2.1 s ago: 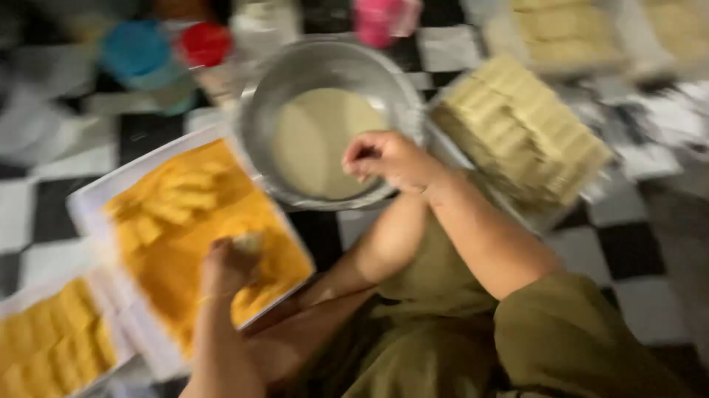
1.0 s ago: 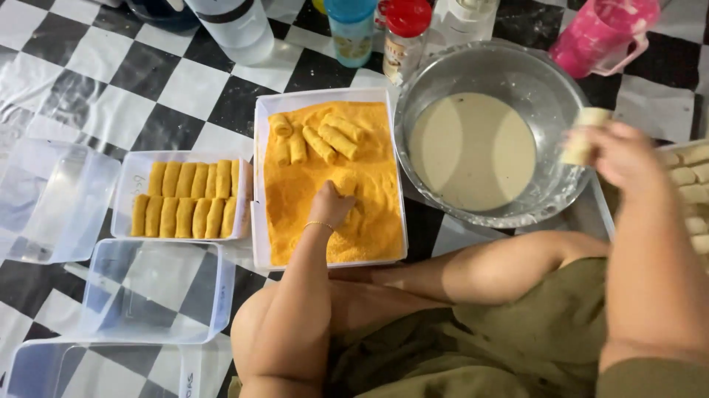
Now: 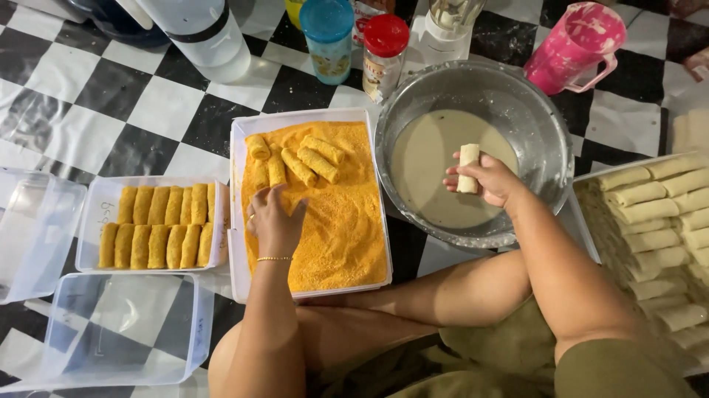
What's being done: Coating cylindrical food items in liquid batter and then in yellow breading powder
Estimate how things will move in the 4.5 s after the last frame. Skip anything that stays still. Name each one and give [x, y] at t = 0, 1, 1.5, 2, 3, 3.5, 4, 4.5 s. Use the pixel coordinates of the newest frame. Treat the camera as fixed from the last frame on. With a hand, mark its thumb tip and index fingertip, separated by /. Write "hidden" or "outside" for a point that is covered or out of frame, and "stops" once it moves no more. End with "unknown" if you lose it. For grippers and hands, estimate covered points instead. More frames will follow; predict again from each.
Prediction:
cylindrical food roll: [261, 203] [267, 217] stops
cylindrical food roll: [469, 168] [375, 232] [303, 211] [338, 225] [342, 230] [292, 206] [267, 164] [267, 164]
cylindrical food roll: hidden hidden hidden hidden [461, 191] [459, 190] [489, 193] [361, 249]
left hand: [306, 201]/[287, 186] [345, 214]/[333, 222] [318, 222]/[303, 210] [311, 199]/[318, 211] [353, 232]/[340, 233] [307, 214]/[295, 212] [320, 217]/[311, 201] [341, 216]/[330, 218]
right hand: [462, 171]/[458, 157] [375, 236]/[368, 222] [576, 227]/[580, 219] [682, 209]/[691, 208] [451, 197]/[455, 185] [454, 175]/[452, 183] [490, 188]/[494, 181] [370, 229]/[365, 219]

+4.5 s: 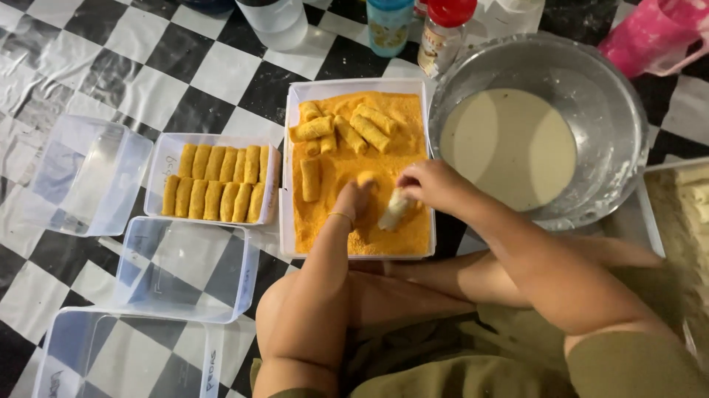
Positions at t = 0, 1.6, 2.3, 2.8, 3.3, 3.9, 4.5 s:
cylindrical food roll: [393, 208] [382, 183] [309, 158] [311, 150] stops
cylindrical food roll: hidden hidden [507, 156] [509, 149] [543, 152] [392, 185] [392, 185]
left hand: [375, 184]/[365, 186] [377, 205]/[378, 178] [345, 180]/[324, 175] [344, 160]/[336, 140] [388, 200]/[367, 177] [381, 174]/[368, 180] [349, 162]/[320, 180]
right hand: [404, 195]/[400, 185] [708, 188]/[703, 189] [509, 164]/[510, 147] [504, 145]/[501, 144] [541, 165]/[543, 157] [414, 176]/[416, 170] outside

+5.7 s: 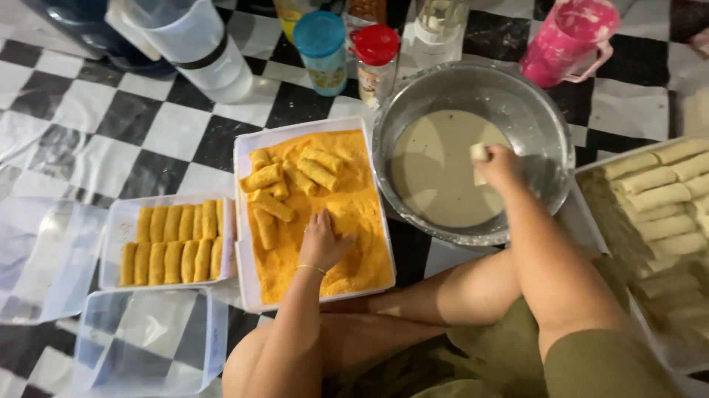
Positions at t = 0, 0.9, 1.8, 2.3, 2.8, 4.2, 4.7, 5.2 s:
cylindrical food roll: [337, 213] [274, 251] stops
cylindrical food roll: [480, 164] [475, 145] [360, 239] [337, 225] [355, 228] [298, 200] [296, 194] [293, 188]
cylindrical food roll: hidden hidden hidden hidden hidden [461, 179] [354, 230] [336, 227]
left hand: [355, 242]/[331, 219] [374, 255]/[353, 226] [341, 213]/[349, 224] [330, 207]/[315, 212] [369, 241]/[348, 235] [330, 227]/[322, 224] [364, 225]/[347, 233] [320, 211]/[303, 219]
right hand: [472, 162]/[483, 156] [456, 147]/[464, 136] [368, 221]/[365, 214] [680, 237]/[681, 251] [644, 152]/[635, 150] [468, 193]/[453, 170] [393, 221]/[395, 210] [672, 245]/[682, 257]

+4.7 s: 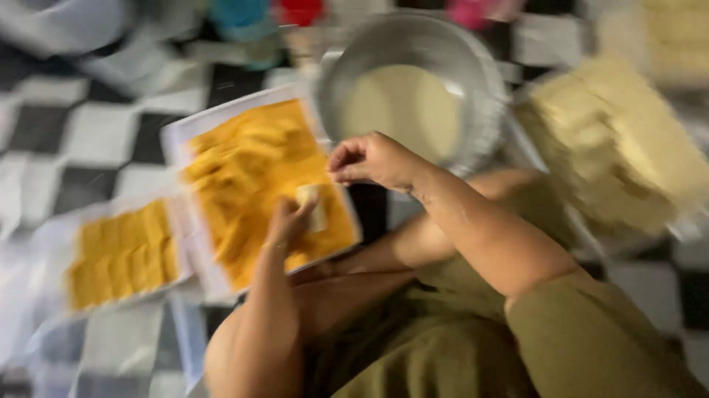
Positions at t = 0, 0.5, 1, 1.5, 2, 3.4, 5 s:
cylindrical food roll: [311, 208] [295, 210] [304, 207] [299, 207] [294, 188] hidden [301, 166]
cylindrical food roll: hidden hidden [605, 173] [425, 107] [391, 134] [311, 237] [244, 208]
left hand: [317, 199]/[304, 212] [275, 197]/[261, 209] [313, 221]/[298, 210] [311, 205]/[296, 212] [288, 181]/[271, 179] [295, 233]/[286, 232] [266, 216]/[233, 210]
right hand: [338, 186]/[338, 175] [599, 164]/[610, 174] [597, 159]/[601, 156] [425, 107]/[428, 101] [383, 125]/[382, 125] [306, 214]/[304, 209] [424, 127]/[423, 113]

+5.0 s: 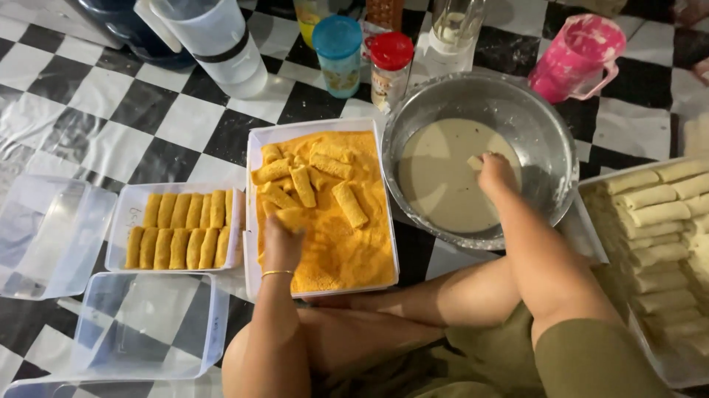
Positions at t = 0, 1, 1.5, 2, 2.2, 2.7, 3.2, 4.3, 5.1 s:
cylindrical food roll: [476, 164] [471, 147] [381, 234] [337, 220] [351, 225] [367, 233] [362, 220] [298, 202] [298, 202]
cylindrical food roll: hidden hidden hidden hidden hidden hidden [664, 248] [468, 148] [372, 238]
left hand: [309, 229]/[280, 217] [346, 216]/[334, 207] [343, 225]/[341, 223] [346, 242]/[336, 233] [340, 226]/[323, 233] [362, 220]/[353, 218] [372, 237]/[357, 232] [347, 225]/[345, 215] [352, 202]/[353, 221]
right hand: [477, 175]/[479, 161] [470, 158]/[478, 146] [392, 230]/[382, 217] [569, 209]/[565, 200] [704, 287]/[698, 290] unknown

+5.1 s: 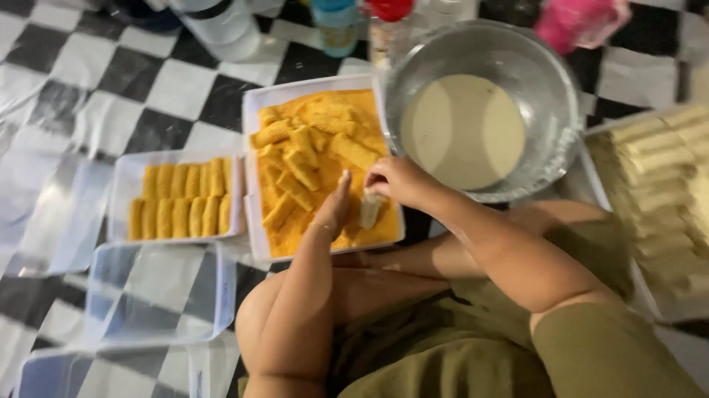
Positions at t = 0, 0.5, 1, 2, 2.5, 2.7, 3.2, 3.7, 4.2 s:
cylindrical food roll: [371, 208] [349, 199] [357, 203] [265, 185] [278, 183] stops
cylindrical food roll: hidden hidden hidden [467, 137] [470, 112] [408, 169] [344, 193] [356, 204] [357, 196]
left hand: [350, 171]/[352, 191] [345, 192]/[320, 191] [354, 194]/[346, 196] [290, 188]/[254, 188] [354, 217]/[348, 207] [347, 212]/[338, 200] [358, 211]/[336, 196] [336, 183]/[341, 187] [360, 215]/[350, 196]
right hand: [372, 194]/[369, 188] outside [668, 215]/[683, 206] [457, 122]/[457, 122] [458, 133]/[467, 110] [413, 181]/[404, 159] [541, 144]/[544, 135] [644, 208]/[649, 199] [574, 100]/[589, 86]

